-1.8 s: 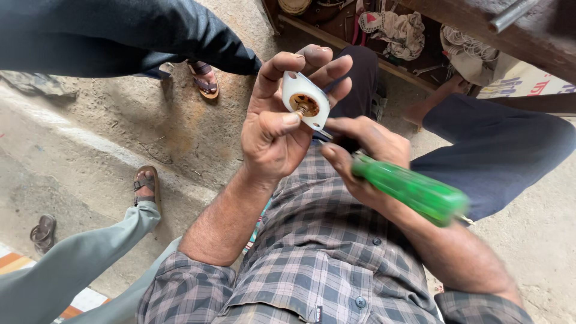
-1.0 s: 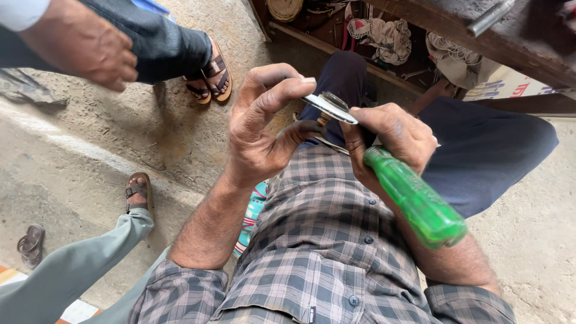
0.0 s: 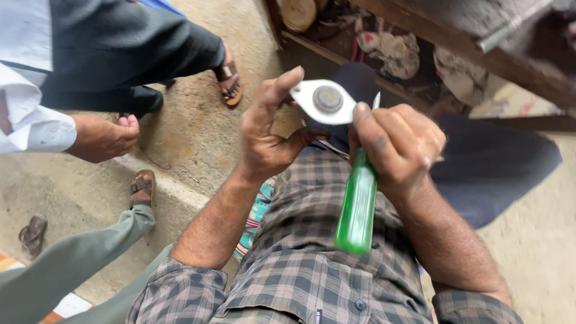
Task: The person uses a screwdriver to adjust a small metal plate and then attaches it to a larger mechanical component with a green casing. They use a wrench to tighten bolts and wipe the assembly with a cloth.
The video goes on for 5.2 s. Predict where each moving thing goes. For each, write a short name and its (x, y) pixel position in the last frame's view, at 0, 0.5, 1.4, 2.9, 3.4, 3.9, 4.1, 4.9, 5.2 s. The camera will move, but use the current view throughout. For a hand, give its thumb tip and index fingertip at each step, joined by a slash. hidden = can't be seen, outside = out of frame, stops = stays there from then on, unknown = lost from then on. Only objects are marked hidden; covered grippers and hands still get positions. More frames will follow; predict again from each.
white oval valve plate: (325, 101) (240, 80) (255, 87) (327, 90) (333, 122) (319, 122) (315, 111) (336, 115) (338, 116)
green-handled screwdriver: (360, 191) (294, 145) (304, 164) (362, 188) (391, 160) (433, 142) (434, 165) (413, 195) (421, 180)
left hand: (324, 133)/(304, 84) (249, 104)/(209, 65) (260, 102)/(231, 72) (322, 137)/(299, 61) (319, 142)/(311, 128) (315, 150)/(321, 73) (320, 140)/(301, 65) (335, 142)/(320, 76) (337, 147)/(326, 82)
right hand: (351, 116)/(357, 109) (270, 90)/(269, 82) (280, 105)/(279, 91) (347, 104)/(357, 100) (347, 113)/(354, 99) (350, 109)/(359, 90) (345, 144)/(359, 115) (338, 152)/(373, 114) (336, 157)/(358, 110)

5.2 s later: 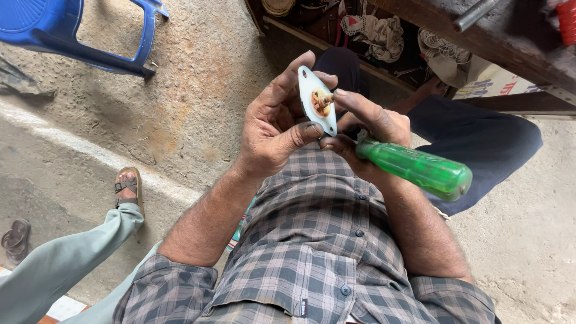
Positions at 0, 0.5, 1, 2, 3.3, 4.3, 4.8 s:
white oval valve plate: (318, 101) (319, 98) (327, 89) (333, 96) (276, 57) outside hidden
green-handled screwdriver: (402, 164) (400, 160) (407, 149) (418, 149) outside hidden hidden
black flange fitting with orange nozzle: (568, 18) (568, 18) (568, 18) (568, 18) (568, 18) outside (536, 105)
left hand: (317, 133)/(304, 65) (325, 132)/(307, 60) (338, 124)/(309, 68) (344, 131)/(297, 58) (286, 75)/(270, 26) outside (388, 75)/(384, 26)
right hand: (317, 144)/(338, 94) (321, 138)/(340, 90) (330, 124)/(351, 83) (336, 137)/(353, 88) outside outside (490, 122)/(534, 94)

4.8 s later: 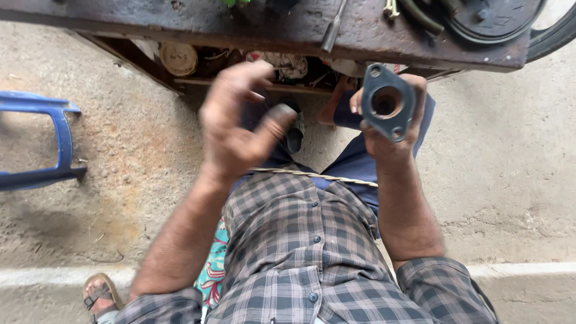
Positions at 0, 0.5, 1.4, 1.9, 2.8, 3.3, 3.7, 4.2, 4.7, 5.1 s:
green-handled screwdriver: hidden hidden hidden hidden hidden hidden hidden (172, 204) (161, 214) (160, 200)
black flange fitting with orange nozzle: (387, 102) (357, 139) (383, 216) (293, 170) (160, 177) (153, 212) (131, 213) (113, 223) (107, 229) (105, 227)
left hand: (287, 114)/(267, 84) (338, 169)/(336, 126) (360, 227)/(380, 196) (296, 196)/(295, 147) (196, 186)/(163, 156) (183, 198)/(140, 192) (154, 202)/(109, 191) (124, 207)/(103, 205) (120, 214)/(99, 211) (118, 211)/(96, 210)
right hand: (373, 118)/(391, 89) (350, 152)/(371, 119) (363, 227)/(398, 224) (298, 185)/(305, 154) unknown

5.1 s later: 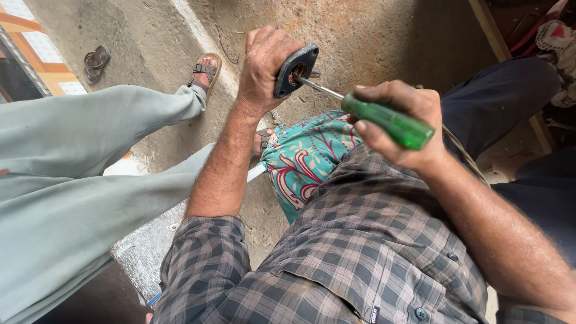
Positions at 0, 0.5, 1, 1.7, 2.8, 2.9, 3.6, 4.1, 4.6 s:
green-handled screwdriver: (371, 112) (379, 107) (356, 140) (368, 141) (377, 139) (394, 123) (425, 141) (395, 149) (367, 175)
black flange fitting with orange nozzle: (296, 71) (293, 72) (293, 77) (301, 79) (312, 93) (313, 93) (303, 82) (309, 90) (314, 86)
left hand: (314, 67)/(306, 49) (312, 67)/(302, 50) (313, 79)/(303, 58) (324, 80)/(312, 58) (330, 93)/(324, 72) (331, 92)/(325, 73) (317, 75)/(315, 61) (330, 81)/(320, 68) (332, 76)/(325, 64)
right hand: (357, 124)/(358, 94) (370, 119)/(364, 96) (348, 149)/(347, 118) (355, 153)/(356, 120) (363, 148)/(365, 117) (369, 142)/(371, 110) (408, 148)/(409, 116) (379, 161)/(381, 131) (361, 173)/(367, 145)

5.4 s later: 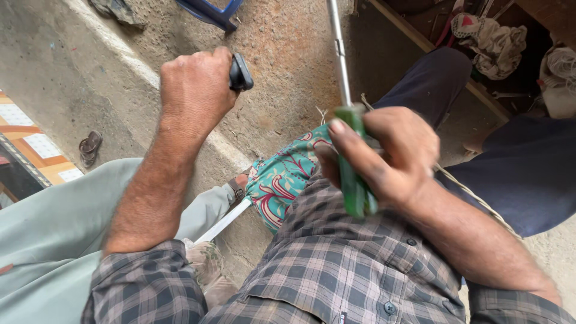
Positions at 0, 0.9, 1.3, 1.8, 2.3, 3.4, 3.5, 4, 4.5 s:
green-handled screwdriver: (351, 135) (398, 71) (383, 86) (410, 108) (425, 128) (528, 157) (540, 157) outside outside
black flange fitting with orange nozzle: (239, 73) (235, 90) (207, 56) outside hidden (393, 162) (411, 133) (353, 105) (355, 70)
left hand: (231, 82)/(221, 67) (264, 89)/(250, 69) (202, 57)/(196, 49) outside outside (385, 137)/(418, 144) (368, 120)/(418, 122) (348, 125)/(358, 82) (356, 101)/(359, 50)
right hand: (319, 140)/(334, 116) (359, 93)/(378, 70) (358, 99)/(373, 77) (382, 112)/(400, 85) (395, 134)/(414, 105) (507, 163)/(521, 139) (520, 164)/(534, 140) outside outside

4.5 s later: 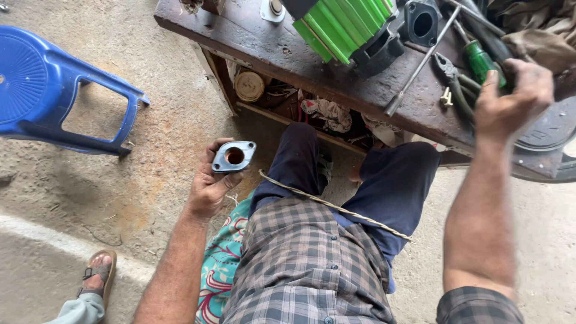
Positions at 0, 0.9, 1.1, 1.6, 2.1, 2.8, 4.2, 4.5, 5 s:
white oval valve plate: (274, 9) hidden hidden (276, 176) (349, 200) (331, 213) (330, 219) (330, 220) (327, 215)
black flange fitting with orange nozzle: (233, 157) (218, 176) (217, 174) (257, 182) (318, 210) (319, 221) (322, 223) (322, 224) (321, 219)
left hand: (242, 177)/(231, 143) (244, 188)/(228, 161) (244, 188)/(226, 161) (284, 199)/(274, 167) (314, 206)/(326, 199) (315, 207)/(331, 210) (332, 247)/(331, 199) (328, 248)/(330, 199) (323, 240)/(326, 188)
right hand: (497, 74)/(502, 61) (269, 14)/outside unknown

